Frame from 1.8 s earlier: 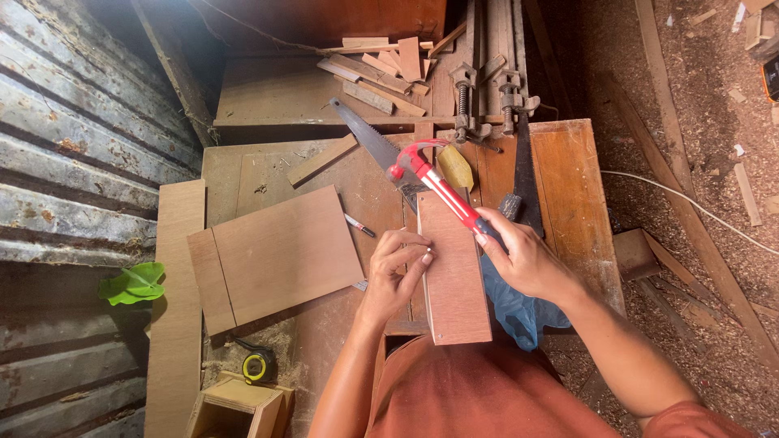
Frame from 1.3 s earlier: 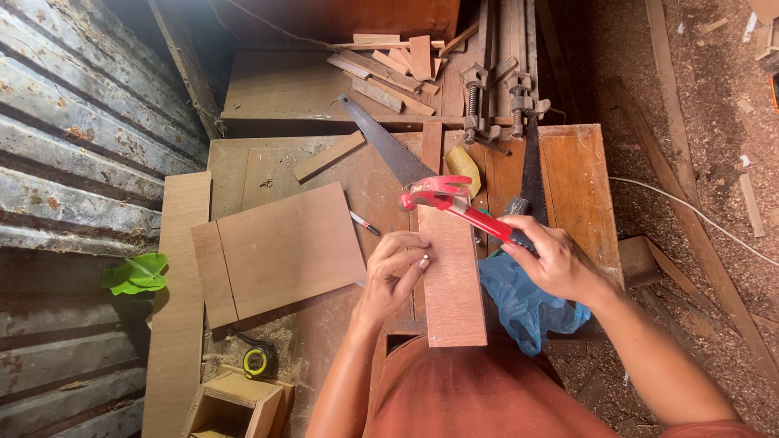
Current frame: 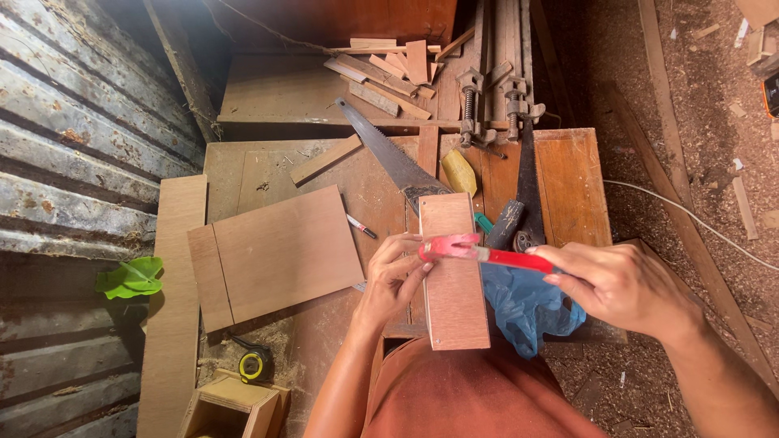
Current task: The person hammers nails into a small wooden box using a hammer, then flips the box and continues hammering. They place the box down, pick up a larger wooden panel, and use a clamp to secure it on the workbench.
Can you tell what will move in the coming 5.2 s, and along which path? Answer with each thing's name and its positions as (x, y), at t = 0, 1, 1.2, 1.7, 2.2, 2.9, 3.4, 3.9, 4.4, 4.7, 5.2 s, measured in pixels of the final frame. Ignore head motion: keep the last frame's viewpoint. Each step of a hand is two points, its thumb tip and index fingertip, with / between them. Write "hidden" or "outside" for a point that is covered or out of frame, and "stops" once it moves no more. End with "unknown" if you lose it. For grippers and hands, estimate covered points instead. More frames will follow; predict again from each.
red claw hammer with blue grip: (502, 257) (511, 247) (517, 250) (518, 256) (544, 258) (507, 269) (511, 281) (513, 283) (532, 266) (509, 274) (514, 265)
left hand: (431, 266)/(435, 256) (435, 294)/(420, 226) (438, 297)/(422, 227) (440, 292)/(425, 225) (437, 293)/(427, 228) (436, 295)/(427, 228) (439, 295)/(431, 229) stops
right hand: (551, 280)/(536, 253) (555, 272)/(544, 239) (567, 279)/(553, 244) (563, 289)/(553, 253) (582, 287)/(578, 250) (547, 297)/(535, 261) (563, 305)/(546, 272) (572, 308)/(546, 270) (573, 283)/(558, 262) (553, 302)/(541, 270) (552, 290)/(536, 266)

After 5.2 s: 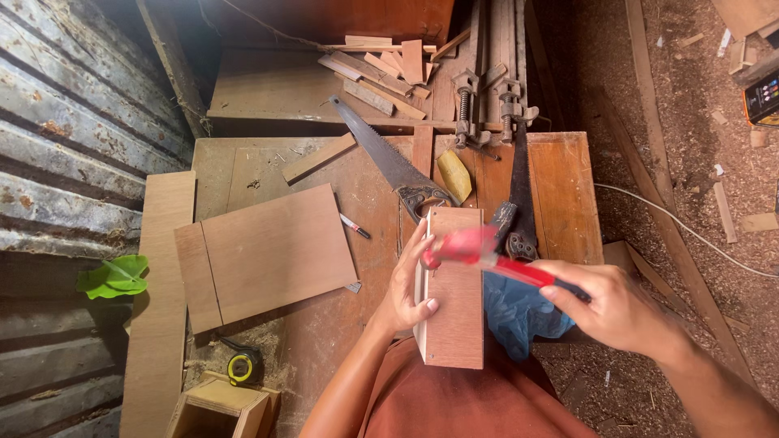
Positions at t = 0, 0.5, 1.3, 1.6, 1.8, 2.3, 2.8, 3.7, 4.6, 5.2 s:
red claw hammer with blue grip: (511, 269) (523, 252) (520, 236) (533, 265) (533, 275) (514, 232) (529, 227) (442, 256) (520, 250) (535, 254)
left hand: (438, 301)/(432, 235) (438, 294)/(437, 252) (443, 299)/(439, 246) (452, 300)/(424, 218) (466, 302)/(462, 231) (461, 272)/(448, 261) (458, 292)/(454, 245) (459, 295)/(456, 237) (437, 229)/(431, 232) (437, 231)/(427, 236)
right hand: (548, 294)/(533, 269) (559, 278)/(557, 251) (554, 267)/(547, 269) (583, 294)/(573, 263) (592, 308)/(581, 266) (515, 263)/(632, 181) (499, 252)/(485, 248) (455, 270)/(451, 236) (508, 261)/(489, 260) (527, 266)/(499, 259)

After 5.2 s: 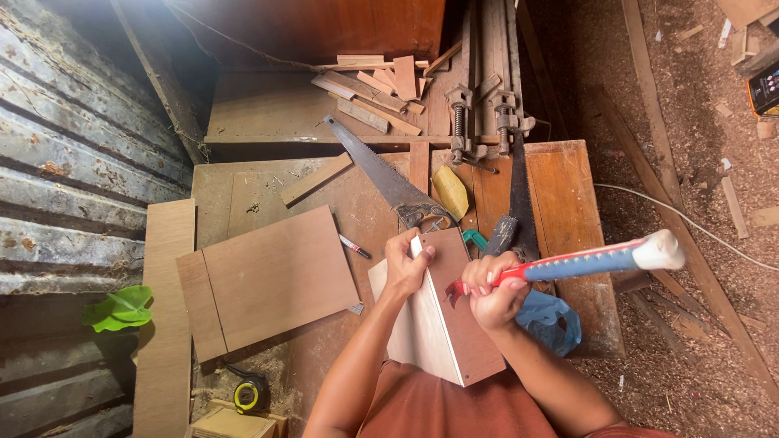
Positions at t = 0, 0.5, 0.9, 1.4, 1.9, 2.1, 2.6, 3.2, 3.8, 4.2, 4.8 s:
red claw hammer with blue grip: (529, 271) (505, 300) (527, 261) (490, 316) (535, 287) (535, 316) (527, 267) (532, 261) (541, 261) (539, 320) (543, 295)
right hand: (522, 285)/(494, 277) (486, 314)/(476, 297) (528, 269)/(498, 274) (469, 331)/(479, 310) (506, 272)/(504, 296) (508, 298)/(508, 317) (500, 249)/(496, 281) (506, 244)/(501, 276) (520, 242)/(512, 272) (512, 298)/(509, 315) (518, 268)/(511, 296)

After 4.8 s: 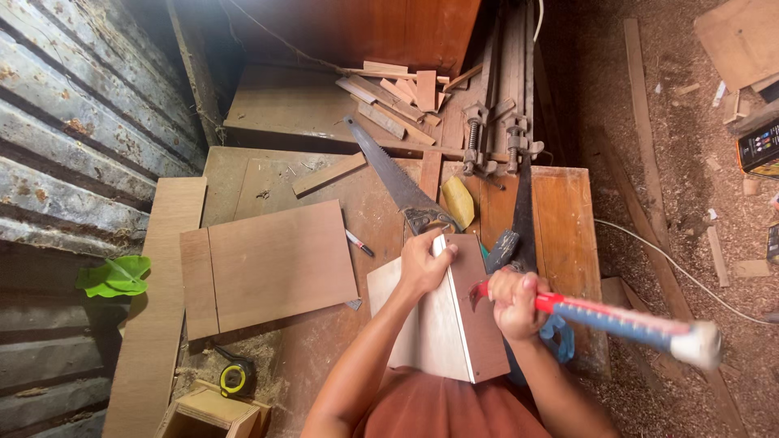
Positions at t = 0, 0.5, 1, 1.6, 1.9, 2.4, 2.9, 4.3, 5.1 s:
red claw hammer with blue grip: (550, 303) (557, 333) (555, 298) (550, 303) (553, 341) (556, 310) (560, 333) (545, 294) (547, 319)
left hand: (455, 248)/(444, 249) (460, 255)/(448, 256) (454, 252)/(443, 255) (454, 255)/(444, 254) (459, 258)/(443, 259) (460, 263)/(440, 262) (464, 264)/(448, 264) (445, 261)/(433, 263) (441, 262)/(431, 265)
right hand: (529, 273)/(518, 301) (537, 304)/(525, 324) (533, 272)/(518, 301) (528, 277)/(517, 301) (533, 312)/(523, 332) (537, 284)/(520, 308) (541, 307)/(527, 325) (525, 274)/(513, 302) (521, 292)/(510, 314)

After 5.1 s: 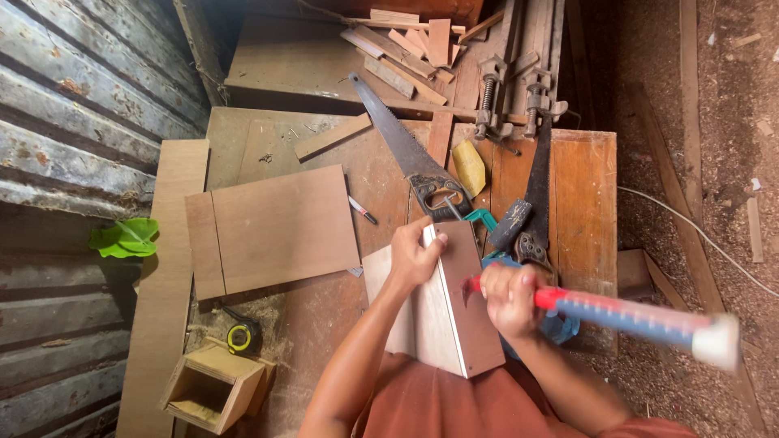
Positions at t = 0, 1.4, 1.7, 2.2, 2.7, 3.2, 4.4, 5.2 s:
red claw hammer with blue grip: (554, 299) (555, 314) (550, 263) (555, 321) (558, 300) (554, 260) (561, 237) (532, 218)
right hand: (527, 271)/(515, 293) (532, 291)/(519, 308) (529, 241)/(517, 268) (527, 298)/(517, 315) (538, 276)/(521, 296) (537, 235)/(523, 268) (548, 215)/(537, 249) (507, 215)/(511, 240)

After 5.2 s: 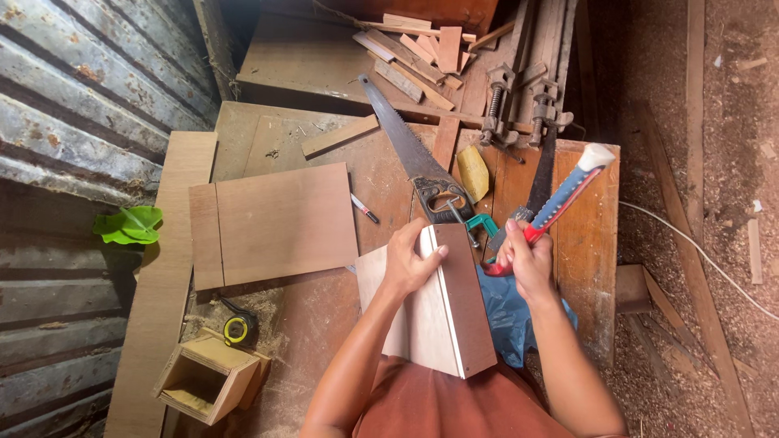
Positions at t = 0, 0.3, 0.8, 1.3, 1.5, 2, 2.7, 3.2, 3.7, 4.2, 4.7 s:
red claw hammer with blue grip: (536, 229) (532, 232) (488, 244) (474, 275) (485, 300) (479, 275) (488, 232) (470, 237) (471, 230) (523, 233) (550, 257)
small plywood box: (433, 302) (436, 293) (428, 284) (428, 283) (428, 282) (435, 284) (438, 285) (435, 289) (439, 288) (462, 273) (477, 253)
left hand: (443, 249)/(425, 242) (424, 237)/(418, 235) (406, 223)/(410, 221) (407, 223)/(416, 215) (414, 229)/(416, 216) (421, 227)/(424, 214) (426, 230)/(432, 210) (421, 234)/(431, 205) (423, 232)/(429, 204) (443, 217)/(434, 194) (470, 194)/(461, 195)
right hand: (511, 224)/(513, 249) (520, 230)/(513, 247) (477, 253)/(478, 242) (486, 250)/(459, 256) (456, 280)/(458, 286) (473, 277)/(479, 271) (504, 252)/(505, 247) (487, 258)/(492, 252) (490, 255)/(500, 252) (545, 263)/(550, 257) (569, 290)/(570, 283)

